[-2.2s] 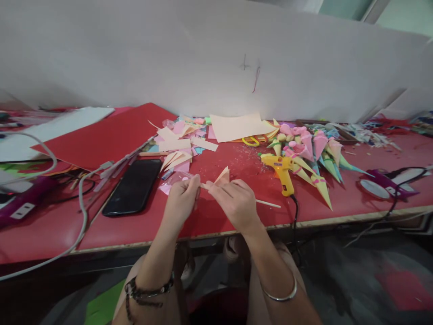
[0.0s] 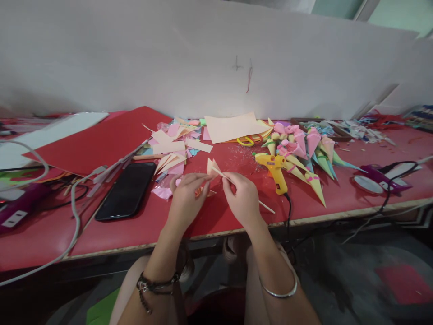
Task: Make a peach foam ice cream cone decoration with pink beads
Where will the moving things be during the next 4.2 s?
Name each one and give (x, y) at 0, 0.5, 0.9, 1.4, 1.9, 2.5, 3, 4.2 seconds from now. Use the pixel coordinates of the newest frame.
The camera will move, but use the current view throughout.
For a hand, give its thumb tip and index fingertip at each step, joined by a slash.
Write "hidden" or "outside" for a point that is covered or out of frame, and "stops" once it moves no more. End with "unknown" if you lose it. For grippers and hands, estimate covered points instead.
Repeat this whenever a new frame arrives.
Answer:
thin wooden stick: (243, 190) (235, 186) (232, 184) (229, 186) (228, 187) (234, 191) stops
stack of peach foam triangles: (208, 192) (208, 192) (208, 192) (208, 192) (208, 192) (205, 193) (198, 191) (217, 188)
stack of peach foam triangles: (212, 169) (192, 165) (204, 174) (210, 180) (213, 179) (221, 176) stops
left hand: (207, 183)/(214, 181) (189, 177)/(189, 176) (197, 183)/(195, 181) (202, 189)/(205, 187) (204, 189)/(208, 188) (201, 199)/(207, 190) (207, 196)/(204, 187) (207, 195)/(207, 196)
right hand: (226, 179)/(218, 176) (223, 180)/(214, 176) (219, 182)/(212, 176) (214, 185)/(216, 170) (213, 187)/(219, 163) (225, 179)/(223, 185) stops

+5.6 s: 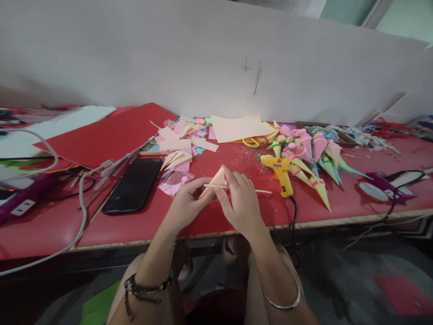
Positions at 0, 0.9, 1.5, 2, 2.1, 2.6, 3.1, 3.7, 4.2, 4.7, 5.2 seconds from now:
thin wooden stick: (237, 189) (235, 190) (230, 192) (232, 190) (230, 189) (228, 190) (226, 189) (232, 188) (232, 190) (229, 192) (229, 193)
left hand: (216, 190)/(218, 189) (219, 188)/(217, 206) (216, 188)/(230, 190) (213, 183)/(209, 206) (209, 181)/(207, 206) (211, 182)/(208, 205) (210, 183)/(214, 197) (203, 179)/(207, 198) (204, 180)/(205, 198) (202, 183)/(207, 197) (201, 185)/(202, 202)
right hand: (216, 187)/(220, 168) (223, 184)/(220, 192) (217, 186)/(214, 200) (220, 187)/(215, 196) (216, 189)/(212, 192) (216, 188)/(212, 197) (213, 188)/(206, 188) (217, 187)/(213, 191) (216, 186)/(210, 190) (215, 188)/(211, 196) (213, 190)/(210, 195)

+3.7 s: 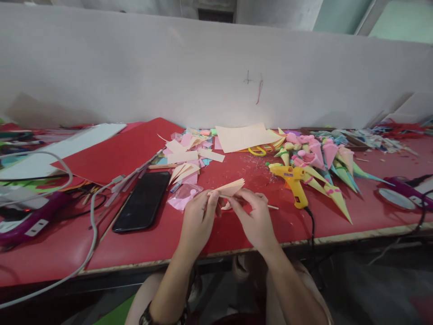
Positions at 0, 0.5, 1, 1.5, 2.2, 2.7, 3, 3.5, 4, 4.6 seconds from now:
thin wooden stick: (245, 200) (245, 202) (243, 204) (243, 206) (245, 206) (240, 210) (239, 211) (238, 213) (238, 213) (241, 212)
stack of peach foam triangles: (229, 189) (229, 191) (226, 191) (222, 193) (223, 194) (222, 197) (223, 198) (224, 201) (223, 200) (227, 205)
left hand: (216, 192)/(221, 212) (217, 192)/(218, 211) (215, 196)/(220, 211) (214, 198)/(216, 216) (211, 196)/(209, 215) (221, 210)/(223, 217) (222, 210)/(221, 221) (218, 205)/(212, 223) (218, 203)/(220, 220) (217, 197)/(212, 218)
right hand: (229, 199)/(225, 203) (229, 199)/(223, 203) (228, 201)/(224, 210) (226, 203)/(223, 208) (222, 205)/(223, 208) (224, 205)/(222, 212) (223, 209)/(221, 218) (219, 212)/(219, 220) (220, 209)/(215, 209) (224, 209)/(221, 213)

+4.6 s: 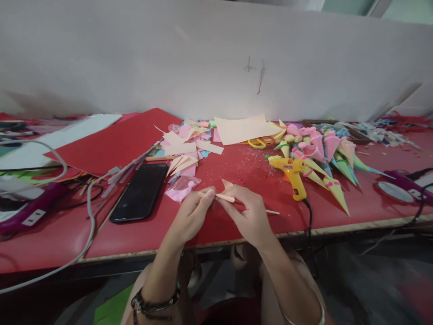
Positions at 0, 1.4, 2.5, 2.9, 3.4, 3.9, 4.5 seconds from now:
thin wooden stick: (238, 203) (246, 208) (244, 206) (245, 206) (249, 207) (247, 205) (251, 203)
stack of peach foam triangles: (223, 197) (223, 198) (218, 197) (212, 196) (212, 197) (220, 196) (223, 197)

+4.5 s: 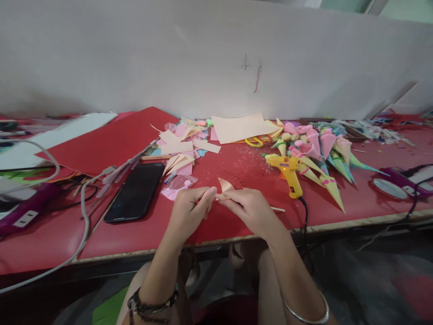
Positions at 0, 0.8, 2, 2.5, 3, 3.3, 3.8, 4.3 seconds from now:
thin wooden stick: (247, 202) (248, 205) (248, 205) (246, 206) (244, 202) (246, 195) (237, 152) (225, 160)
stack of peach foam triangles: (219, 196) (212, 193) (212, 193) (211, 193) (210, 192) (193, 181) (190, 182) (204, 187)
left hand: (213, 189)/(207, 215) (207, 184)/(203, 207) (207, 184)/(204, 208) (208, 184)/(205, 207) (199, 182)/(198, 199) (179, 175)/(179, 194) (175, 177)/(176, 192) (198, 186)/(196, 194)
right hand: (220, 200)/(217, 204) (216, 195)/(221, 202) (215, 196)/(221, 202) (214, 196)/(221, 201) (219, 199)/(216, 188) (230, 192)/(219, 182) (221, 153)/(213, 143) (207, 191)/(203, 187)

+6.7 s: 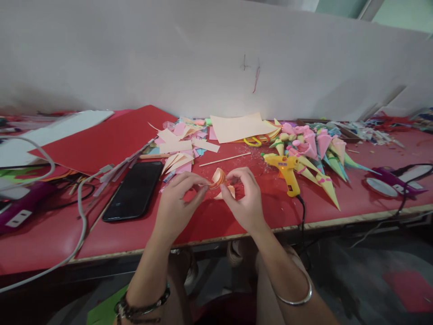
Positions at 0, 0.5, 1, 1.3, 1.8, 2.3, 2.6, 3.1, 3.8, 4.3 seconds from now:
stack of peach foam triangles: (219, 178) (219, 179) (224, 177) (235, 172) (237, 176) (230, 174) stops
left hand: (206, 186)/(208, 188) (205, 187)/(209, 189) (204, 185)/(207, 186) (206, 187)/(210, 188) (221, 195)/(220, 189) (219, 195)/(217, 193) (216, 197)/(218, 194) (208, 191)/(211, 192) (222, 197)/(224, 199) (215, 198)/(218, 199)
right hand: (225, 185)/(226, 183) (227, 184)/(227, 183) (232, 180)/(234, 183) (243, 171)/(246, 176) (246, 175)/(244, 179) (247, 173)/(242, 174) (226, 193)/(226, 188) (226, 189)/(225, 184) (225, 192)/(223, 190) (231, 190)/(226, 187)

